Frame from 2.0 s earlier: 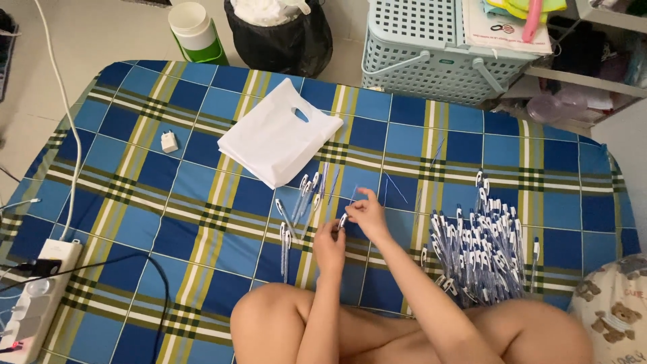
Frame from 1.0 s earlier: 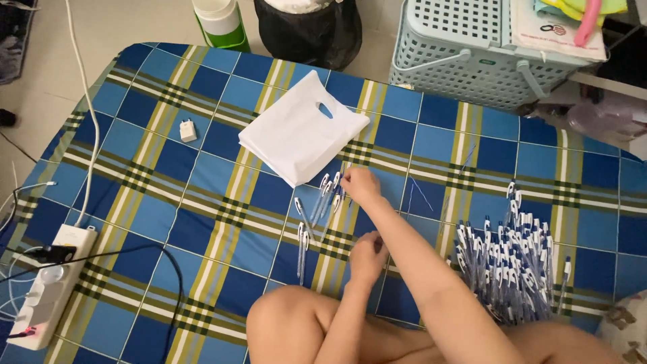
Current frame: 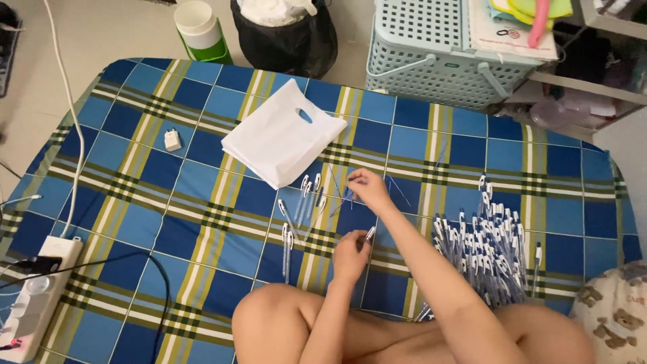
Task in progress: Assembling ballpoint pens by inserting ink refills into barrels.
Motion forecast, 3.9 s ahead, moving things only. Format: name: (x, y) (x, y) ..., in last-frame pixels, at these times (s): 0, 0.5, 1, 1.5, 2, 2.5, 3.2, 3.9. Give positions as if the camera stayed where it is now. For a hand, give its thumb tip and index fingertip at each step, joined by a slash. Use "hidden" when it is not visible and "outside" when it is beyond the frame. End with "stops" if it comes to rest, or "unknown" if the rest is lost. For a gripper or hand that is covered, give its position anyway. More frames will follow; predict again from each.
clear pen with white clip: (317, 211) (317, 211) (317, 211) (317, 211) (317, 211) (317, 211) (324, 209) (334, 212)
thin blue ink refill: (339, 205) (339, 205) (339, 205) (339, 205) (339, 205) (339, 205) (334, 199) (355, 183)
thin blue ink refill: (349, 185) (379, 211) (380, 216) hidden hidden hidden hidden hidden
left hand: (368, 242)/(368, 235) (365, 234)/(367, 227) (366, 236)/(369, 229) (370, 236)/(372, 231) (364, 231)/(361, 223) (326, 225)/(327, 216) (317, 222)/(317, 211) (326, 223)/(330, 215)
right hand: (350, 186)/(349, 179) (387, 203)/(382, 197) (385, 213)/(381, 207) (379, 223)/(374, 219) (431, 221)/(426, 209) (419, 214)/(419, 203) (340, 202)/(344, 208) (351, 183)/(351, 187)

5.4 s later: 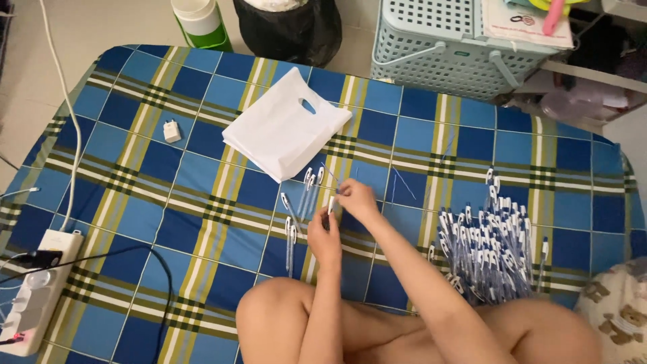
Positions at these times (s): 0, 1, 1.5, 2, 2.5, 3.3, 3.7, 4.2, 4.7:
clear pen with white clip: (331, 207) (396, 248) (398, 254) (399, 258) hidden hidden hidden hidden hidden
clear pen with white clip: (292, 248) (292, 248) (292, 248) (292, 248) (318, 238) (366, 219) (369, 219) (371, 220) (376, 222)
clear pen with white clip: (288, 239) (288, 239) (288, 239) (288, 239) (311, 231) (350, 219) hidden hidden hidden
thin blue ink refill: (393, 188) (393, 188) (393, 188) (393, 188) (393, 188) (389, 185) (384, 191) (377, 194) (369, 207)
left hand: (330, 214)/(328, 211) (380, 246)/(380, 242) (377, 251)/(382, 248) (383, 257)/(385, 253) (297, 235)/(283, 229) (348, 224)/(347, 214) (357, 224)/(355, 217) (360, 223)/(359, 215) (367, 220)/(361, 213)
right hand: (335, 197)/(340, 189) (402, 229)/(402, 223) (398, 238)/(394, 228) (389, 246)/(387, 232) (485, 224)/(478, 214) (388, 198)/(391, 202) (372, 202)/(375, 196) (364, 210)/(365, 201) (404, 183)/(408, 177)

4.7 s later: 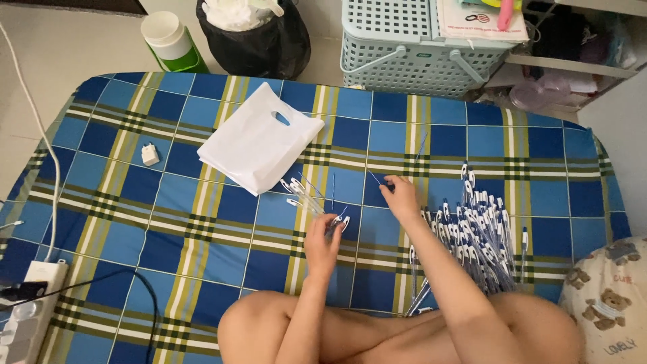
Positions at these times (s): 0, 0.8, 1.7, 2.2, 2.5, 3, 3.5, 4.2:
clear pen with white clip: (342, 225) (321, 239) stops
clear pen with white clip: hidden hidden (364, 238) (359, 236) (364, 238) (368, 235) (367, 233) (349, 244)
thin blue ink refill: (376, 179) (373, 188) (385, 230) (375, 231) (376, 232) (379, 227) (384, 218) hidden
left hand: (343, 224)/(337, 217) (313, 227)/(312, 220) (358, 242)/(356, 240) (360, 240)/(356, 239) (363, 241)/(359, 242) (364, 237)/(364, 230) (364, 237)/(363, 231) (304, 210)/(295, 213)
right hand: (381, 184)/(385, 178) (370, 192)/(367, 194) (391, 226)/(393, 222) (383, 226)/(385, 225) (375, 229)/(376, 228) (392, 221)/(393, 217) (379, 223)/(394, 208) (334, 191)/(340, 186)

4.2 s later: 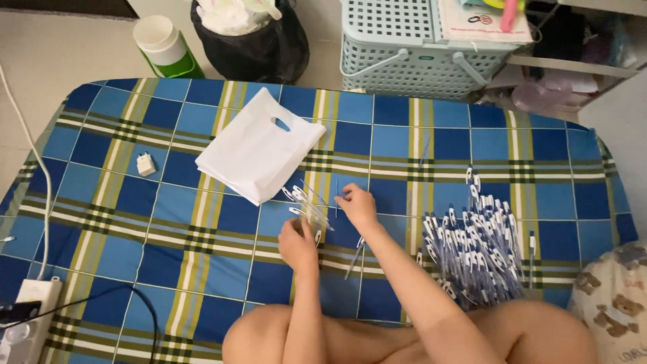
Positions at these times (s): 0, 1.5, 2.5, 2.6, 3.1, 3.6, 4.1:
clear pen with white clip: (300, 213) (339, 223) (338, 223) (336, 226) (335, 235) stops
clear pen with white clip: (306, 199) (306, 199) (306, 199) (306, 199) (306, 199) (323, 218) (337, 220)
thin blue ink refill: (337, 197) (367, 191) hidden hidden hidden hidden hidden
thin blue ink refill: hidden hidden hidden hidden (403, 200) (357, 200) (358, 198)
left hand: (306, 220)/(297, 222) (339, 228)/(336, 227) (341, 232)/(335, 228) (340, 235)/(333, 234) (307, 208)/(293, 200) (319, 232)/(318, 222) (330, 233)/(334, 227)
right hand: (336, 199)/(342, 194) (360, 196)/(371, 184) (373, 206)/(371, 200) (392, 199)/(393, 194) (398, 209)/(404, 201) (364, 192)/(365, 179) (370, 185)/(374, 172)

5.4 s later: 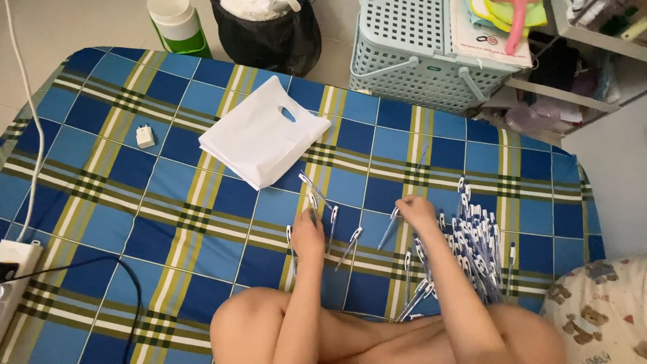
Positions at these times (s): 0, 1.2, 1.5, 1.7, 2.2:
clear pen with white clip: (389, 226) (390, 211) stops
clear pen with white clip: (312, 204) (305, 198) (319, 200) (323, 202) (344, 208)
left hand: (317, 219)/(308, 210) (318, 220)/(314, 214) (322, 220)/(319, 214) (322, 220)/(320, 213) (328, 223)/(331, 214)
right hand: (397, 203)/(399, 206) (319, 196)/(325, 188) (329, 180)/(332, 172) (328, 183)/(331, 173) (338, 190)/(345, 169)

